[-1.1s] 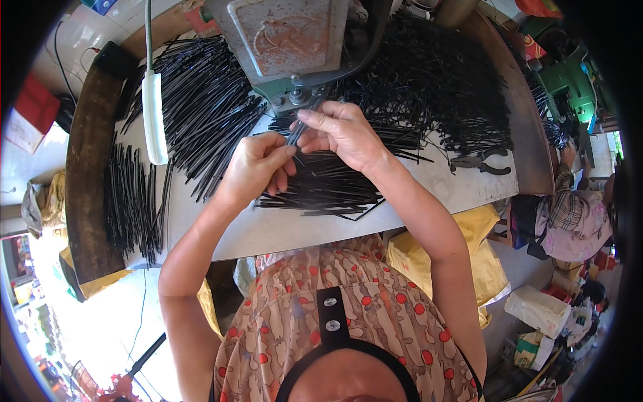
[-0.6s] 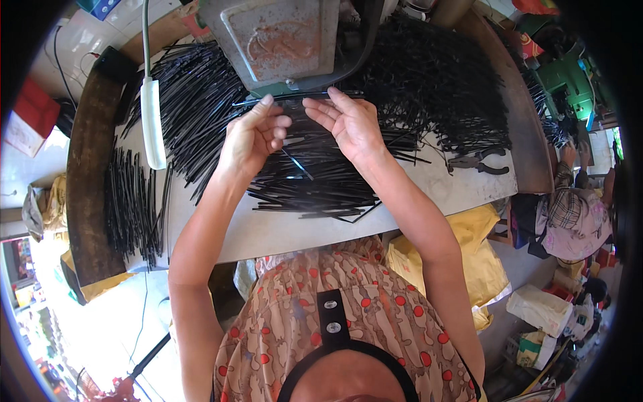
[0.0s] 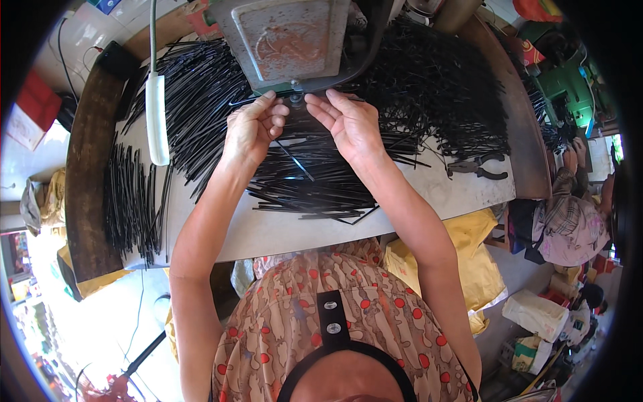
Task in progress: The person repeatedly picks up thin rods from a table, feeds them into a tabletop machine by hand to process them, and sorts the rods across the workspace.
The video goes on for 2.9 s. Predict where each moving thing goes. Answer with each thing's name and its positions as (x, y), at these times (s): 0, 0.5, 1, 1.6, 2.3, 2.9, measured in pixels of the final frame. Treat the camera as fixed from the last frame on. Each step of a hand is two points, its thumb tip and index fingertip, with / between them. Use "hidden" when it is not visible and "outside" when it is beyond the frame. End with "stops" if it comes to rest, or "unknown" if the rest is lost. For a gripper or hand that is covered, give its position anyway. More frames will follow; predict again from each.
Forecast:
small bunch of thin black rods: (287, 152) (287, 152) (287, 153) (278, 153) (257, 136) (245, 139)
left hand: (269, 93)/(278, 99) (272, 95)/(281, 102) (270, 95)/(279, 102) (270, 96)/(279, 101) (248, 94)/(259, 97) (249, 92)/(257, 99)
right hand: (332, 89)/(329, 94) (331, 89)/(327, 92) (330, 89)/(327, 91) (329, 90)/(323, 92) (449, 130)/(449, 123) (450, 131)/(450, 118)

